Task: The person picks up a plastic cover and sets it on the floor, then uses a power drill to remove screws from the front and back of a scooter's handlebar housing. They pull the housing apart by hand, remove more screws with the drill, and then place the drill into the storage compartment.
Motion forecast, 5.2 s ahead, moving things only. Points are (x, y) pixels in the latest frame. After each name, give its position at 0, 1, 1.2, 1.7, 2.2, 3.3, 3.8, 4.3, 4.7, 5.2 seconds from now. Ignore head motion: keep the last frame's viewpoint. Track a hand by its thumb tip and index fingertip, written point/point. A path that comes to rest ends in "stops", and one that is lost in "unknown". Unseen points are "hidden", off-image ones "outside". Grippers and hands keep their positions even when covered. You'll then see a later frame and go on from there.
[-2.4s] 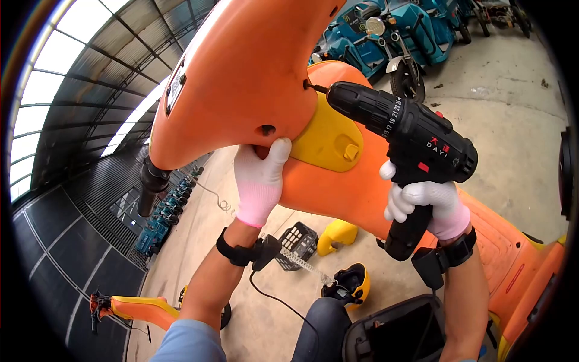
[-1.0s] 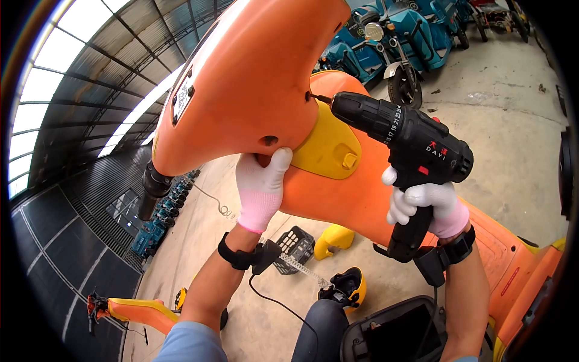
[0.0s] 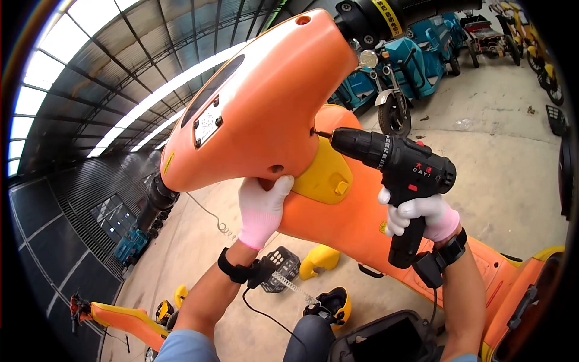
black cordless power drill: (407, 166) (408, 163) (408, 164) (410, 166) (411, 166) (411, 261) (438, 320) (459, 347) (483, 283) (428, 192)
small dark screw: hidden hidden hidden (312, 128) (316, 127) (328, 212) hidden hidden hidden hidden
left hand: (290, 173)/(277, 165) (291, 173)/(273, 162) (291, 172)/(274, 160) (290, 172)/(276, 161) (292, 171)/(276, 158) (308, 210)/(324, 204) (344, 235)/(351, 235) outside/(396, 352) (301, 214)/(279, 149) (291, 114)/(244, 51)
right hand: (404, 208)/(385, 196) (403, 206)/(386, 194) (399, 205)/(385, 189) (404, 206)/(390, 190) (404, 207)/(390, 193) (394, 302)/(383, 275) (415, 351)/(408, 330) outside/(432, 352) (444, 320)/(440, 282) (396, 218)/(385, 192)

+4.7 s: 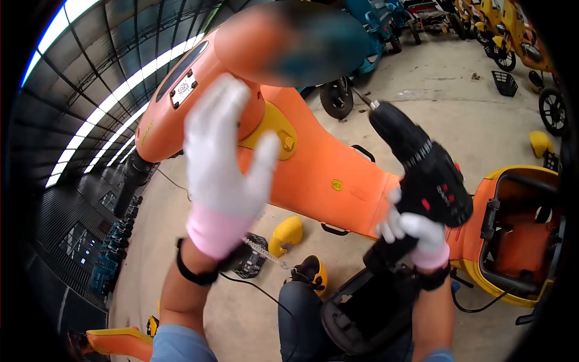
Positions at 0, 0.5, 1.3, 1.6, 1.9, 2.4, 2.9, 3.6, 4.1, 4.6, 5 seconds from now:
black cordless power drill: (429, 183) (359, 124) (346, 116) (345, 115) (345, 114) (342, 109) (338, 110) (343, 114) (361, 125) (381, 188) (430, 250)
small dark screw: hidden hidden (283, 49) (283, 49) (283, 49) (283, 49) (283, 49) (286, 51) (293, 50) (301, 129) hidden
left hand: (262, 139)/(245, 89) (246, 79)/(211, 38) (254, 82)/(212, 47) (254, 82)/(212, 47) (249, 80)/(212, 44) unknown
right hand: (406, 219)/(390, 193) (336, 146)/(325, 130) (331, 143)/(314, 130) (333, 144)/(314, 132) (328, 140)/(316, 127) (340, 138)/(318, 127) (337, 140)/(322, 133) (341, 143)/(326, 137) (356, 153)/(334, 137) (371, 226)/(347, 207) (411, 279)/(399, 250)

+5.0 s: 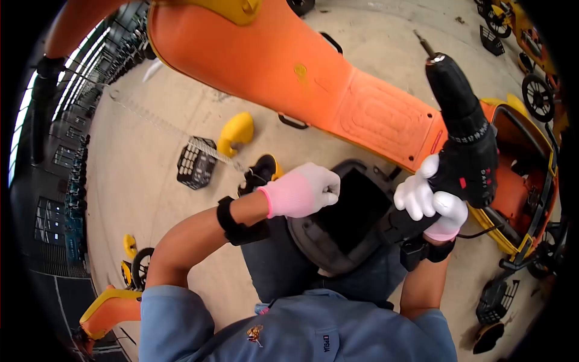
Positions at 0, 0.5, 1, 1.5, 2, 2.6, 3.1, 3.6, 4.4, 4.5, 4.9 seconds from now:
black cordless power drill: (467, 163) (434, 165) (385, 156) (269, 145) (200, 133) (152, 132) (163, 107) (139, 103) (120, 105) (116, 107) (100, 118)
left hand: (333, 198)/(332, 196) (224, 163)/(225, 152) (155, 73)/(139, 55) (153, 28)/outside (156, 31)/outside (164, 33)/outside (83, 78)/(81, 27) (86, 32)/(86, 26) (86, 37)/(89, 32) (80, 36)/(83, 31) (87, 34)/(86, 28)
right hand: (438, 197)/(423, 154) (410, 195)/(393, 169) (352, 195)/(340, 166) (226, 170)/(243, 126) (180, 138)/(181, 111) (139, 154)/(137, 118) (146, 140)/(140, 108) (129, 138)/(117, 104) (122, 138)/(99, 108) (123, 141)/(97, 113) (113, 146)/(86, 121)

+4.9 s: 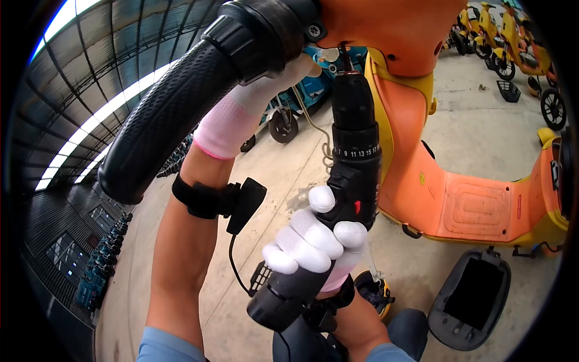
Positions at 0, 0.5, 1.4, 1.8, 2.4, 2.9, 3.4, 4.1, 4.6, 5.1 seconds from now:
black cordless power drill: (353, 186) (359, 189) (364, 188) (366, 185) (364, 182) (362, 182) (362, 183) (376, 195) (406, 252) (412, 268)
left hand: (293, 70)/(304, 60) (289, 73)/(299, 60) (297, 73)/(308, 64) (288, 68)/(300, 57) (298, 74)/(304, 56) (287, 77)/(305, 68) (291, 76)/(305, 64) (308, 101)/(277, 66) (286, 200)/(297, 187) (322, 265)/(324, 252)
right hand: (346, 232)/(327, 181) (299, 204)/(302, 170) (296, 194)/(304, 191) (310, 205)/(307, 170) (317, 212)/(315, 191) (318, 214)/(319, 200) (326, 220)/(318, 197) (339, 229)/(329, 181) (376, 287)/(369, 294) (383, 303)/(377, 310)

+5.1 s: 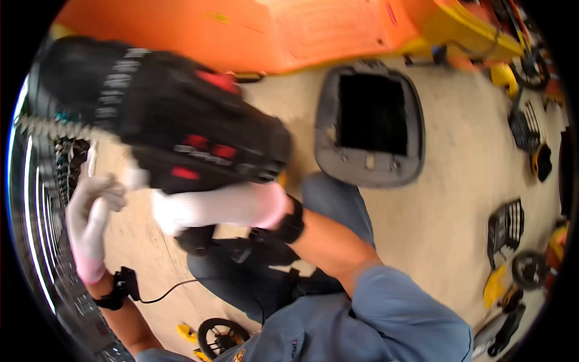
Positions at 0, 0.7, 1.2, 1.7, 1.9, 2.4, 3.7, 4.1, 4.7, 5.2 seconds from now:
black cordless power drill: (181, 127) (91, 16) outside (86, 48) (85, 17) (116, 47) (94, 29) (68, 49) (65, 53) (64, 55)
right hand: (162, 208)/(167, 220) (57, 100)/(63, 60) (99, 35)/(95, 18) (91, 45)/(73, 29) (98, 41)/(85, 20) (110, 46)/outside (92, 75)/(85, 47) (55, 103)/(51, 97) (46, 106)/(46, 93) (43, 112)/(43, 89)

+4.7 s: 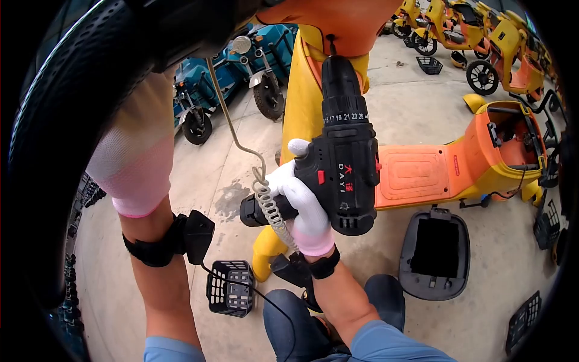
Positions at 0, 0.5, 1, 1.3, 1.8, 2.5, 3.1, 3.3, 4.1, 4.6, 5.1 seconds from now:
black cordless power drill: (344, 163) (344, 164) (336, 160) (331, 161) (333, 164) (337, 164) (347, 172) (358, 187) (470, 243) (504, 259) (484, 268)
left hand: (125, 36)/(115, 7) (123, 52)/(105, 34) (86, 27)/outside (82, 43)/outside (49, 98)/(84, 29) (49, 146)/(58, 96) (195, 104)/(199, 59) (283, 66)/(288, 60) (227, 235)/(228, 244) (434, 285)/(430, 284) (440, 284)/(439, 260)
right hand: (286, 177)/(288, 164) (283, 178)/(286, 157) (274, 177)/(277, 137) (264, 172)/(267, 156) (269, 174)/(269, 158) (271, 169)/(278, 164) (288, 189)/(291, 156) (301, 207)/(304, 166) (439, 266)/(434, 238) (484, 271)/(486, 253) (469, 287)/(473, 273)

